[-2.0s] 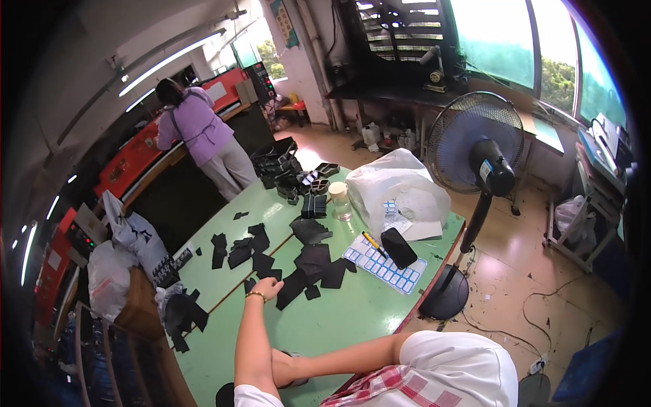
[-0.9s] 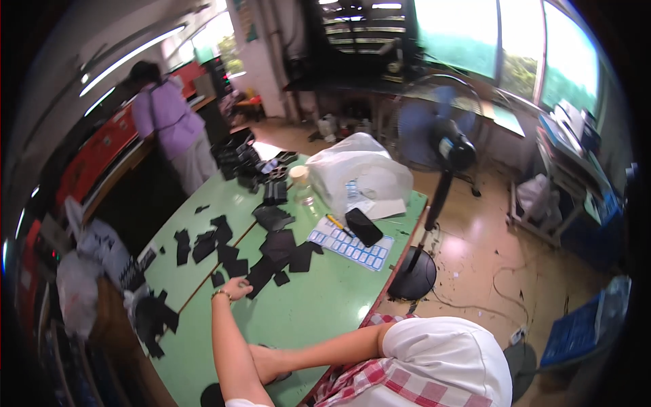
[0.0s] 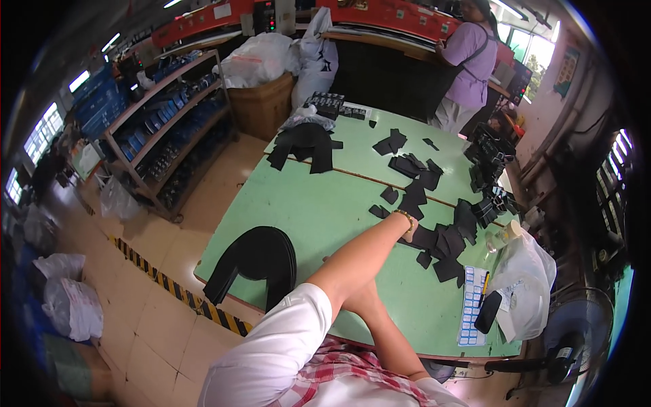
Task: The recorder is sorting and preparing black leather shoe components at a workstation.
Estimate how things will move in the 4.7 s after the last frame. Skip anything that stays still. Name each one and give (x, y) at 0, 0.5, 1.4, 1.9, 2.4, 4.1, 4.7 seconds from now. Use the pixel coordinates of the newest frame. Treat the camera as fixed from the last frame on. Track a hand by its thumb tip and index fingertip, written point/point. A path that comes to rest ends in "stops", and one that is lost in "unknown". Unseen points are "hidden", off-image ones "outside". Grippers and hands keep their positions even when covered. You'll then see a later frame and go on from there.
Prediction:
left hand: (406, 245)/(407, 236) (403, 245)/(404, 236) (397, 240)/(399, 232) (396, 241)/(397, 231) (396, 239)/(397, 230) (393, 244)/(394, 237) (390, 242)/(392, 235)

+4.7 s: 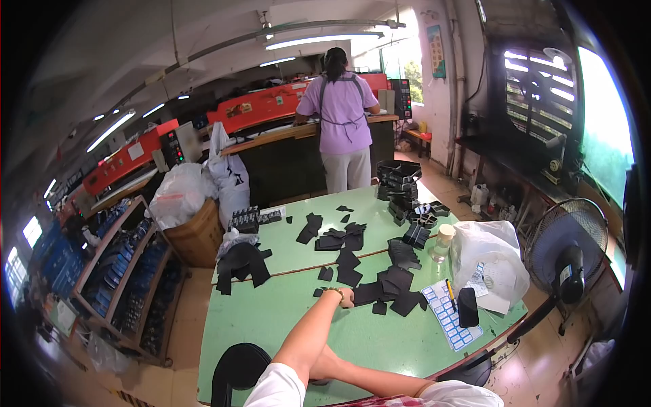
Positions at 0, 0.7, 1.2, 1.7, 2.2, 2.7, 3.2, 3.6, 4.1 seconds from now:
left hand: (350, 309)/(351, 302) (351, 308)/(352, 301) (354, 307)/(353, 299) (356, 306)/(356, 297) (365, 303)/(364, 298) (351, 306)/(348, 301) (355, 306)/(353, 298) (353, 307)/(353, 298) (375, 246)/(372, 232)
right hand: (293, 365)/(297, 358) (291, 368)/(293, 360) (291, 367)/(296, 361) (289, 369)/(294, 361) (299, 369)/(298, 357) (304, 373)/(300, 355) (292, 368)/(296, 359) stops

